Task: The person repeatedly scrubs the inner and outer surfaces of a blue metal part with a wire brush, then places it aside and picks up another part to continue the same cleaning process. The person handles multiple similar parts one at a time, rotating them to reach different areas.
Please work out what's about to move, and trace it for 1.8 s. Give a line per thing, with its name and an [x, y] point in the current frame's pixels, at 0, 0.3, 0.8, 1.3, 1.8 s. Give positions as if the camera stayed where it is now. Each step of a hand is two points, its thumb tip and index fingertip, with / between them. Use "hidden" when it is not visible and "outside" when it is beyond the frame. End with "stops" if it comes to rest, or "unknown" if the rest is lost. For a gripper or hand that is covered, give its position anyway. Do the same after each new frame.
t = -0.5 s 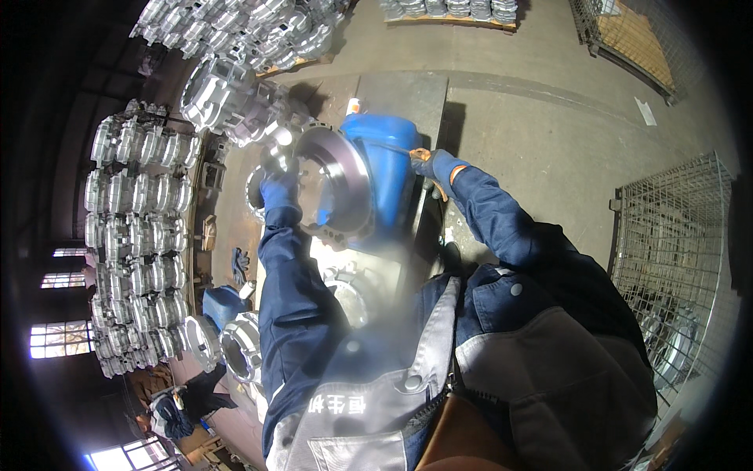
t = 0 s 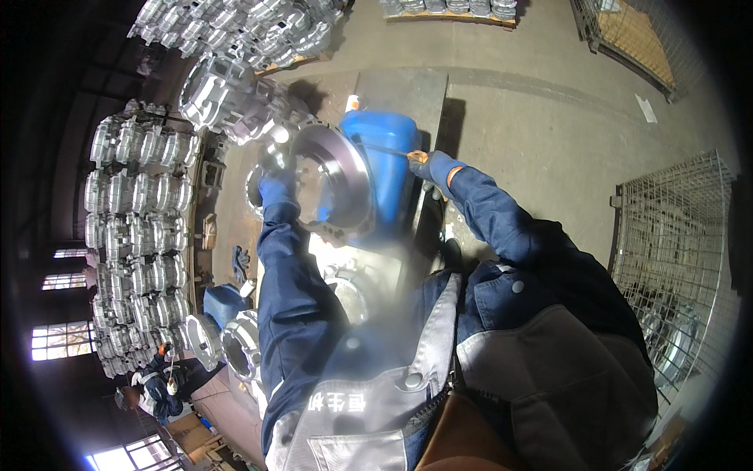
metal file with orange handle: [404, 154] [415, 157] [411, 175] [423, 185] [422, 216]
left hand: [288, 156]/[287, 161] [290, 159]/[285, 159] [291, 155]/[281, 155] [293, 156]/[261, 145] [294, 157]/[266, 149]
right hand: [404, 161]/[406, 160] [416, 165]/[419, 170] [417, 187]/[422, 188] [427, 193]/[437, 204] [442, 233]/[443, 234]

